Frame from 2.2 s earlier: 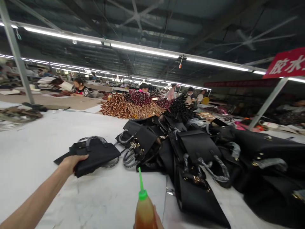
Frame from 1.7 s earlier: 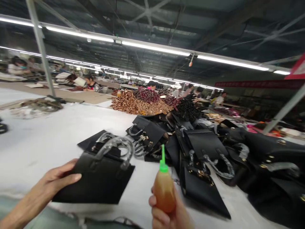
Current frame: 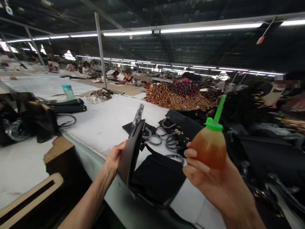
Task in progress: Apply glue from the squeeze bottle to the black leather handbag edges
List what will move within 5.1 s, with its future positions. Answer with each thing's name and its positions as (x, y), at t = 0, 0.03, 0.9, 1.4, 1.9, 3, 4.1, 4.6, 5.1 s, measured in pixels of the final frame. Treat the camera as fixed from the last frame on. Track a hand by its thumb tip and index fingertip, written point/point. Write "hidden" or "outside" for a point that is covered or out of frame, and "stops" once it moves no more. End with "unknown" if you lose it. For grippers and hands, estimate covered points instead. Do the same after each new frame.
glue squeeze bottle with green nozzle: (210, 147) (211, 147) (185, 146) (190, 139) (187, 142) (181, 144) (177, 146) (182, 150) (199, 178)
black leather handbag with wrapped handles: (148, 170) (151, 173) (146, 156) (148, 164) (145, 164) (139, 166) (141, 163) (141, 163) (111, 202)
left hand: (129, 144)/(131, 143) (130, 144)/(132, 143) (136, 174)/(136, 164) (139, 192)/(137, 181) (128, 213)/(131, 208) (111, 141)/(116, 142) (141, 142)/(134, 135) (134, 139)/(137, 136) (124, 143)/(126, 143)
right hand: (213, 141)/(193, 144) (215, 143)/(194, 144) (186, 146)/(176, 143) (193, 136)/(186, 135) (194, 137)/(182, 138) (190, 136)/(175, 137) (188, 137)/(171, 139) (194, 140)/(175, 143) (205, 169)/(187, 168)

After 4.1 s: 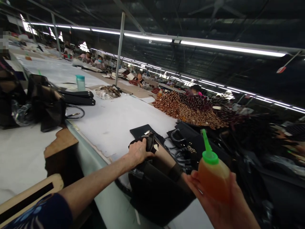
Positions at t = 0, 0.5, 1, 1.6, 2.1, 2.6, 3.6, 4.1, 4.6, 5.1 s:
glue squeeze bottle with green nozzle: (214, 178) (221, 186) outside outside outside outside (195, 228) (194, 225) outside outside
black leather handbag with wrapped handles: (157, 183) (159, 185) outside outside outside outside outside outside outside outside
left hand: (154, 154)/(145, 144) (148, 151)/(150, 146) (152, 162)/(150, 159) (125, 228)/(126, 223) (121, 228)/(120, 221) (121, 224)/(121, 220) (121, 214)/(120, 211) (123, 210)/(123, 205) (122, 207)/(122, 201) (121, 206)/(121, 201)
right hand: (233, 171)/(205, 167) (241, 178)/(211, 174) (262, 226)/(227, 211) outside/(230, 208) outside/(210, 198) outside/(207, 203) outside/(197, 202) outside/(195, 200) outside/(194, 213) outside

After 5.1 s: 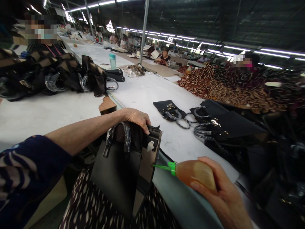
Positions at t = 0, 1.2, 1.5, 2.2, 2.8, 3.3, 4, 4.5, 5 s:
glue squeeze bottle with green nozzle: (194, 174) (191, 181) (207, 156) (209, 139) (198, 143) (196, 146) (195, 152) (196, 158) (194, 160)
black leather handbag with wrapped handles: (125, 170) (131, 158) (151, 126) (162, 126) (159, 132) (158, 141) (156, 146) (154, 151) (152, 151)
left hand: (148, 135)/(147, 136) (151, 130)/(150, 130) (163, 110)/(164, 107) (176, 118)/(174, 114) (172, 123)/(172, 119) (169, 130)/(170, 127) (164, 137)/(165, 134) (161, 141)/(162, 139) (160, 142)/(162, 140)
right hand: (194, 178)/(199, 162) (190, 182)/(194, 166) (210, 154)/(212, 147) (209, 140)/(216, 133) (197, 143)/(202, 138) (195, 146)/(200, 141) (195, 151)/(199, 146) (197, 156)/(199, 151) (193, 158)/(196, 153)

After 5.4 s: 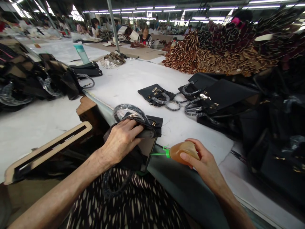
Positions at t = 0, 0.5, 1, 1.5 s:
glue squeeze bottle with green nozzle: (183, 153) (182, 163) (185, 169) (184, 171)
right hand: (182, 152)/(185, 142) (181, 162)/(184, 152) (185, 166)/(186, 161) (184, 167)/(185, 164)

